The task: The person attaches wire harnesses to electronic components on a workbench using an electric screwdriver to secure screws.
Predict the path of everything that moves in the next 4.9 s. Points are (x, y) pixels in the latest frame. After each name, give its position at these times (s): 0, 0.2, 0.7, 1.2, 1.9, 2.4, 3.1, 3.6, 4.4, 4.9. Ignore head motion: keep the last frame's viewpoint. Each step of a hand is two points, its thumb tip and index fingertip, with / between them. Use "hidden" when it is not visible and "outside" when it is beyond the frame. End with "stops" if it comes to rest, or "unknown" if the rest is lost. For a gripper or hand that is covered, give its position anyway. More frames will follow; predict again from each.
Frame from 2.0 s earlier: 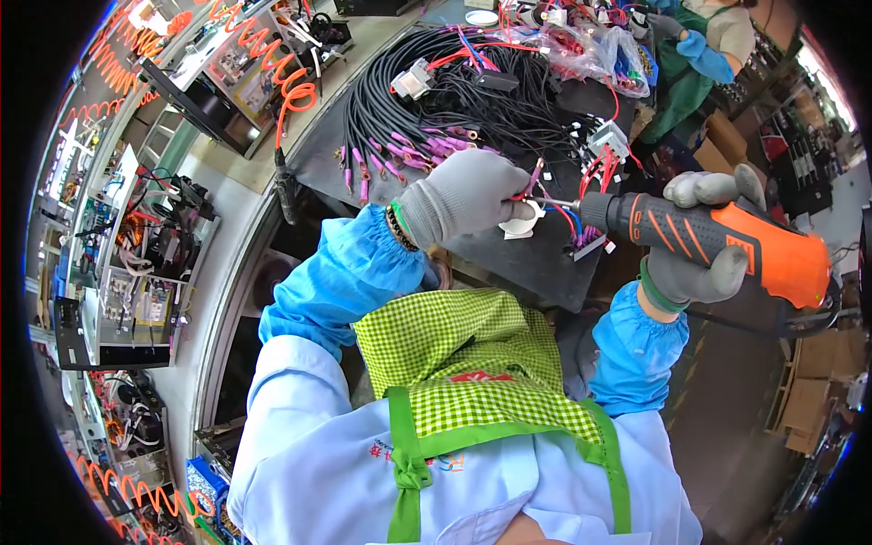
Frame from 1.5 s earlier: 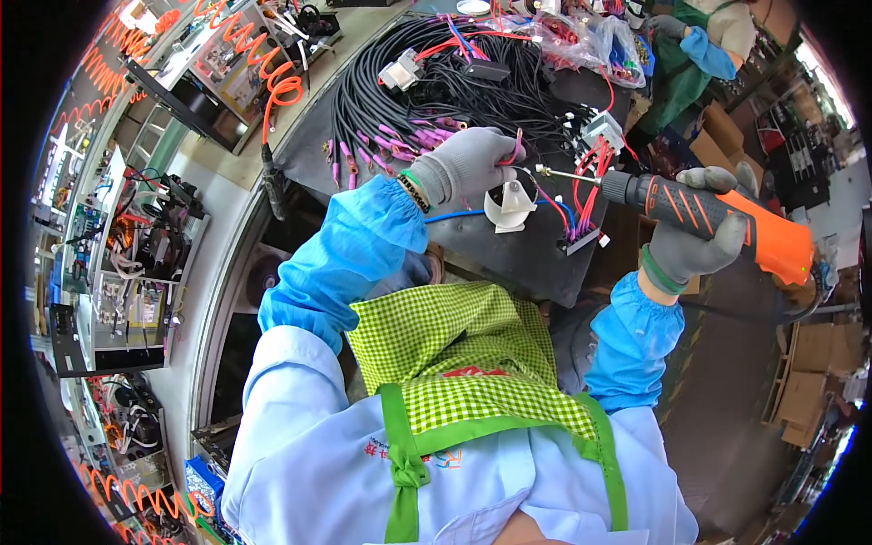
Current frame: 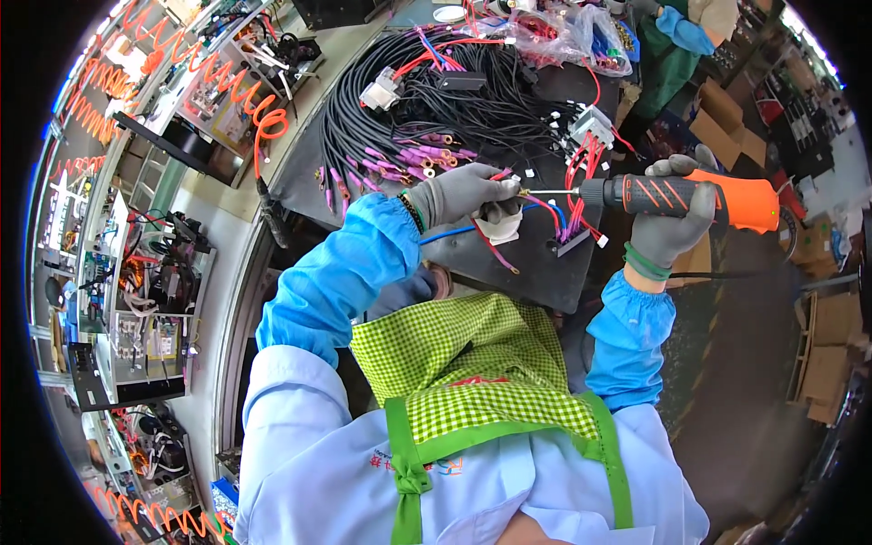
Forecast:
orange electric screwdriver: (677, 196) (674, 195) (670, 159) (659, 144) (655, 162) (653, 161) (635, 144) (603, 103) (567, 75) (562, 71)
red wire harness with grey contactor: (589, 147) (588, 146) (589, 146) (589, 135) (587, 139) (587, 139) (583, 132) (574, 203) (574, 209) (570, 212)
left hand: (518, 184)/(519, 205) (521, 185)/(520, 205) (516, 175)/(518, 203) (524, 184)/(515, 193) (506, 218)/(480, 216) (497, 216)/(472, 208) (491, 216)/(484, 195) (490, 215)/(493, 176) (511, 244)/(517, 191) (512, 244)/(519, 189)
right hand: (709, 191)/(700, 147) (707, 185)/(697, 149) (691, 137)/(676, 115) (676, 118)/(667, 101) (688, 139)/(674, 122) (682, 137)/(667, 119) (635, 120)/(639, 92) (562, 99)/(562, 76) (527, 94)/(522, 55) (520, 85)/(518, 60)

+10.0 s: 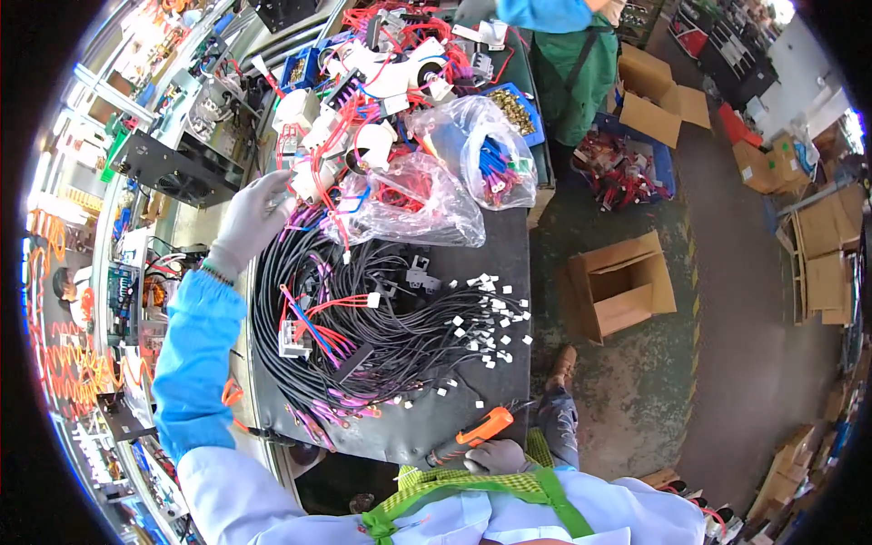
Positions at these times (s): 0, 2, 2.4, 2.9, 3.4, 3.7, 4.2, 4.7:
open cardboard box: (620, 286) (616, 292) (645, 266) (607, 293) (631, 293) stops
left hand: (297, 201)/(289, 175) (534, 394)/(540, 382) (542, 387)/(548, 376) (535, 392)/(542, 379) (538, 393)/(548, 378) (538, 389)/(540, 375) (540, 385)/(547, 371) (554, 377)/(553, 363)
right hand: (467, 464)/(471, 456) (608, 320)/(603, 318) (605, 269)/(607, 265) (591, 327)/(596, 323) unknown

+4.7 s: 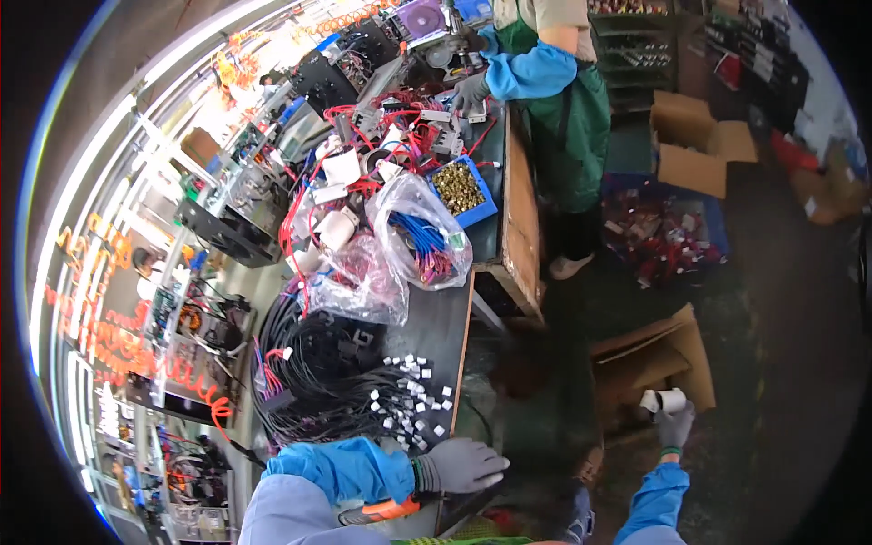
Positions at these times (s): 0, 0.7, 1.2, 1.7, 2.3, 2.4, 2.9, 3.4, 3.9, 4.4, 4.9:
orange electric screwdriver: (377, 512) (377, 512) (377, 512) (377, 512) (377, 512) (377, 512) (382, 528) outside outside outside outside
white cylindrical capacitor: (665, 401) (425, 524) (380, 494) (353, 472) (364, 473) (355, 481) stops
red wire harness with grey contactor: (277, 381) (277, 381) (277, 381) (277, 381) (277, 381) (277, 381) (277, 381) (277, 381) (296, 331) (172, 334) (345, 466)
right hand: (661, 409)/(678, 397) outside outside/(332, 530) (371, 518)/(357, 503) (477, 474)/(471, 466) (465, 473)/(462, 456) outside/(412, 530) outside outside outside outside

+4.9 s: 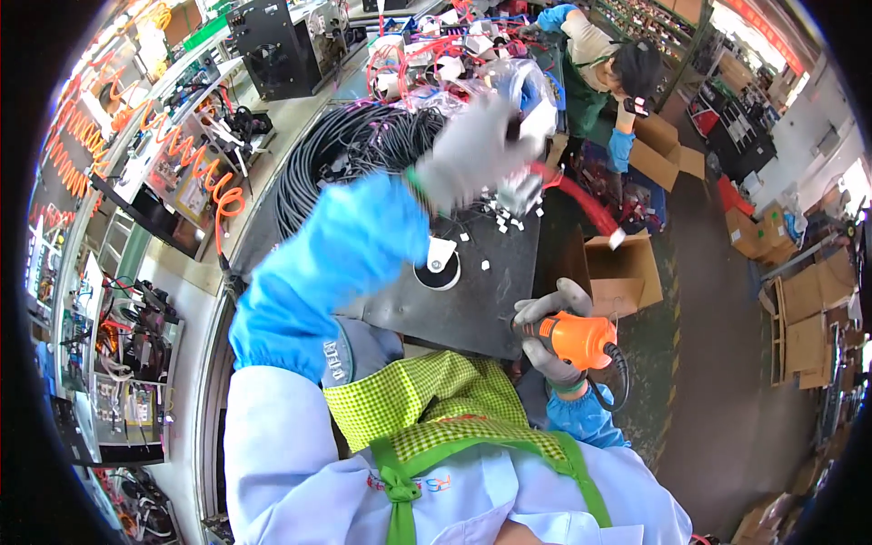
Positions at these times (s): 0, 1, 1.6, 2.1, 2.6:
orange electric screwdriver: (572, 337) (619, 275) (615, 265) (622, 259) (627, 258)
red wire harness with grey contactor: (525, 188) (513, 233) stops
left hand: (542, 138)/(513, 117) (507, 239)/(498, 222) (554, 90)/(550, 86) (535, 87)/(538, 79) (534, 75)/(527, 69)
right hand: (527, 340)/(564, 275) (538, 310)/(573, 246) (552, 317)/(553, 262) (592, 298)/(572, 250) (600, 288)/(580, 257)

